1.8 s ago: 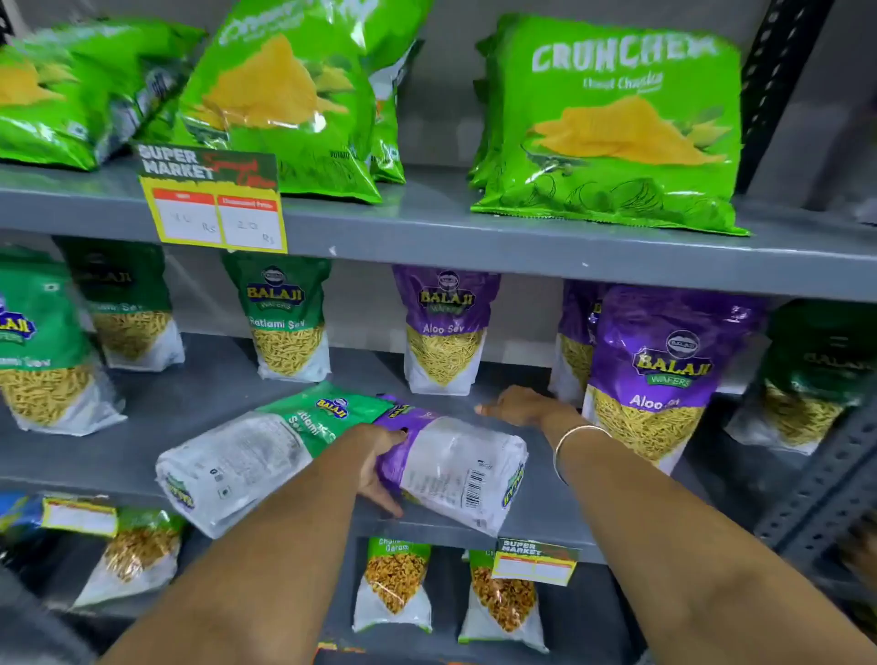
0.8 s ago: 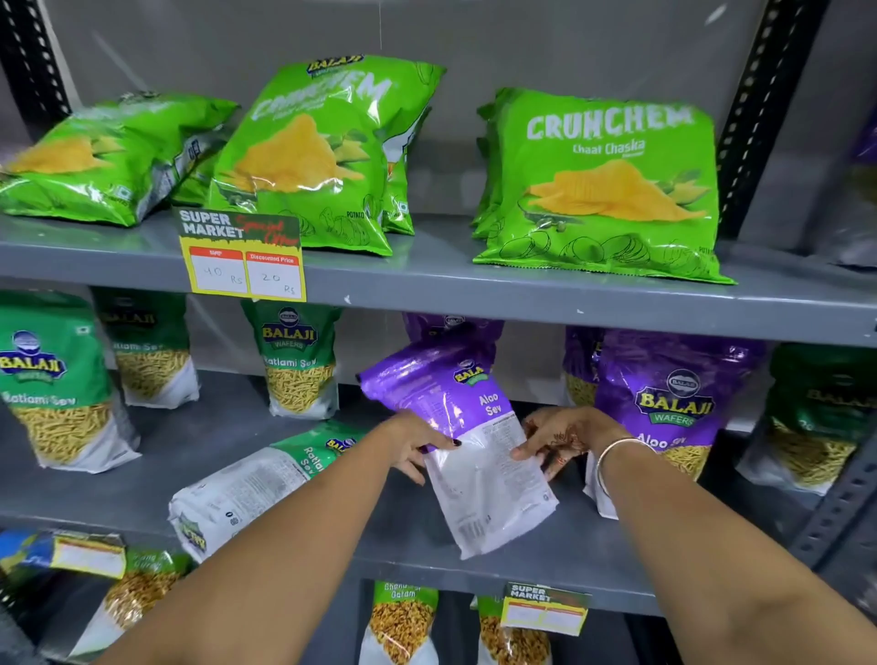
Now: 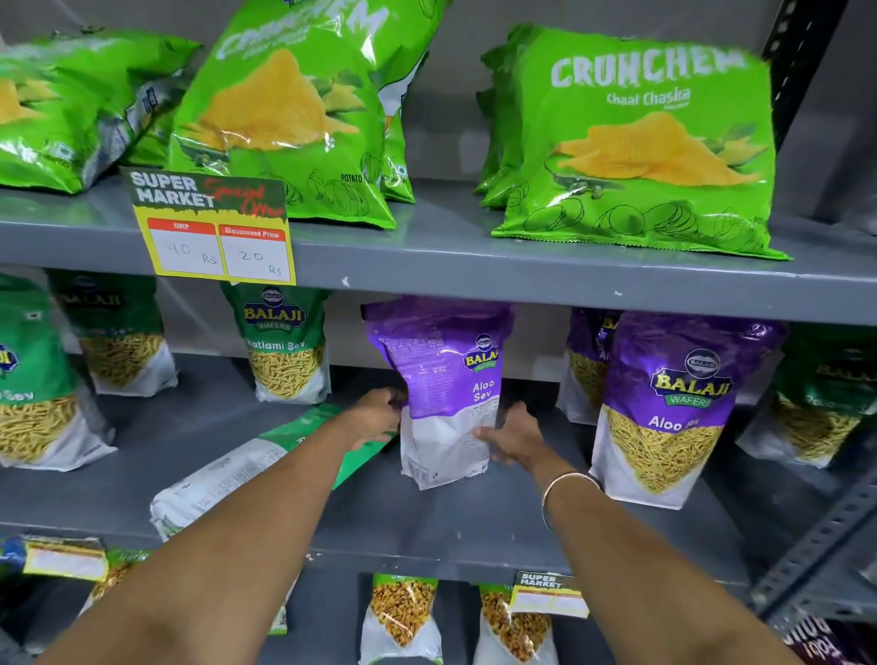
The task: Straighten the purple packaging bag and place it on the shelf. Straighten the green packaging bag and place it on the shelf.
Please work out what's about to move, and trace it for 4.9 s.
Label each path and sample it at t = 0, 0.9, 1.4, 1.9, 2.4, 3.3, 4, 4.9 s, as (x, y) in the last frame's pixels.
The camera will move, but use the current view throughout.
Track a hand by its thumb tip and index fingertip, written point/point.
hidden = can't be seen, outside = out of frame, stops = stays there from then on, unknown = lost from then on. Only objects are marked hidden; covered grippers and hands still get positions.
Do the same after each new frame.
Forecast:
purple Balaji Aloo Sev bag: (444, 391) (463, 399) (460, 391) (469, 389) stops
green Balaji Ratlami Sev bag: (247, 473) (247, 473) (247, 473) (297, 472) (281, 490) (263, 385) (249, 392) (255, 387)
left hand: (402, 424)/(417, 403) (419, 435)/(417, 400) (447, 440)/(423, 400) (342, 426)/(323, 417) (257, 455)/(258, 473) (234, 421)/(244, 384) (197, 431)/(215, 412) (209, 440)/(213, 406)
right hand: (471, 433)/(499, 420) (492, 456)/(477, 420) (478, 451)/(470, 409) (482, 468)/(492, 484) (275, 482)/(326, 506) (285, 407)/(310, 379) (280, 408)/(287, 423) (285, 439)/(296, 395)

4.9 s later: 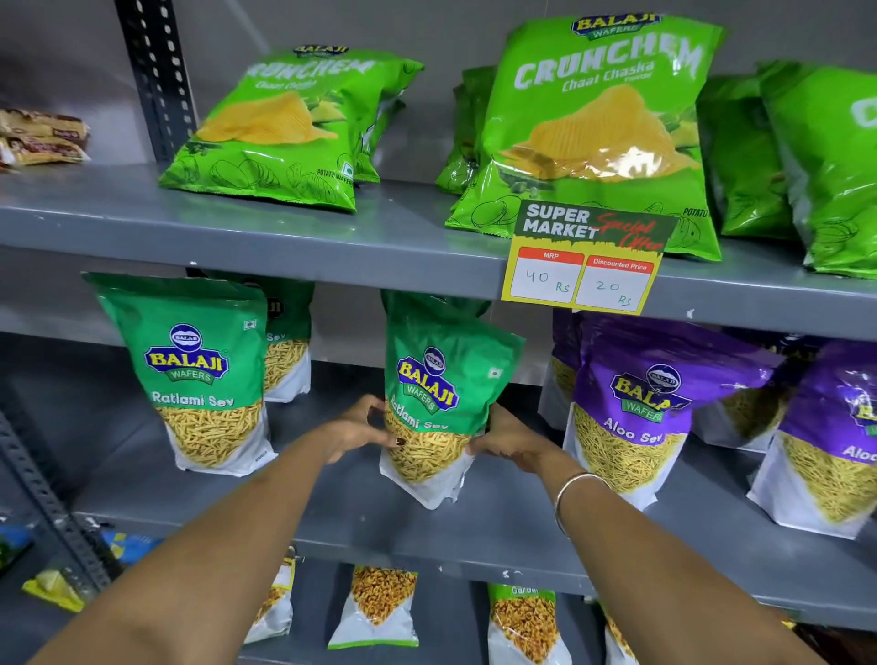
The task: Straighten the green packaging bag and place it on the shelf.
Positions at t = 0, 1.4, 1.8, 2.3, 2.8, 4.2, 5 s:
green Balaji Ratlami Sev bag: (438, 400) (433, 392) (433, 392) (433, 392) (433, 392) (432, 391) (423, 426)
green Balaji Ratlami Sev bag: (195, 373) (195, 373) (195, 373) (200, 380) (165, 402) (146, 406) (146, 406)
left hand: (392, 451)/(385, 417) (299, 461)/(280, 479) (174, 450)/(154, 420) (182, 463)/(186, 432) (148, 492)/(159, 453) (413, 470)/(388, 433) (390, 514)/(380, 473)
right hand: (469, 454)/(463, 409) (406, 513)/(421, 523) (233, 453)/(279, 419) (191, 469)/(232, 428) (164, 496)/(210, 452) (452, 468)/(466, 433) (429, 507)/(455, 469)

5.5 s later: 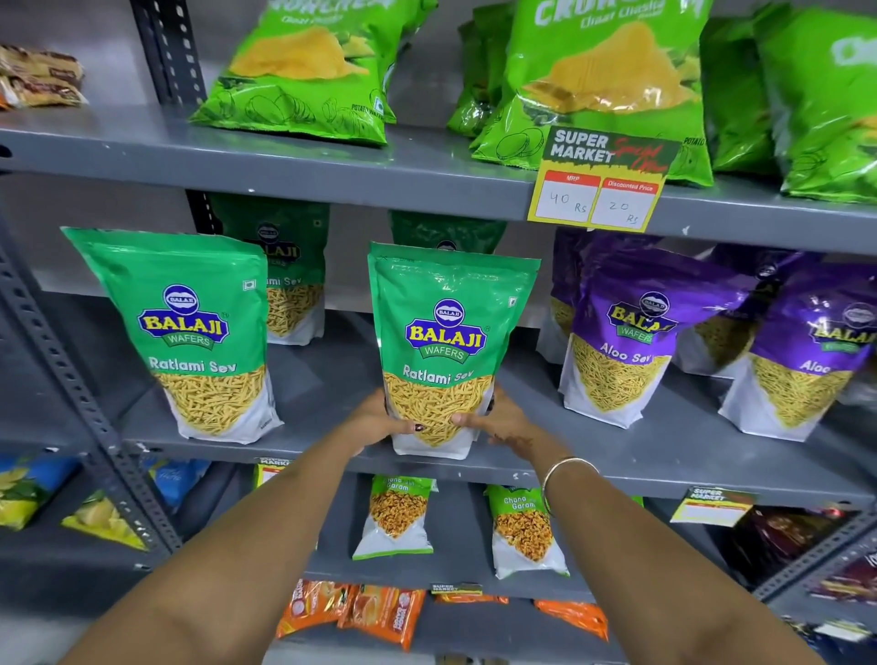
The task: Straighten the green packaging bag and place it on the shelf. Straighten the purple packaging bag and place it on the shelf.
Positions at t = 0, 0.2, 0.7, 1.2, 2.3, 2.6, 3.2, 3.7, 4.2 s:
purple Balaji Aloo Sev bag: (628, 339) (628, 339) (628, 339) (624, 345) (670, 373) stops
left hand: (418, 430)/(404, 398) (423, 416)/(382, 379) (579, 413)/(548, 370) (608, 415)/(570, 393) (630, 443)/(594, 412) (627, 440)/(590, 411) (644, 478)/(592, 482) (782, 418)/(709, 382) (791, 437)/(757, 416)
right hand: (451, 418)/(472, 387) (476, 417)/(505, 389) (635, 418)/(655, 392) (636, 417)/(635, 385) (728, 331)/(733, 324) (695, 408)/(676, 388) (758, 438)/(766, 418) (811, 408)/(814, 390) (832, 425)/(829, 408)

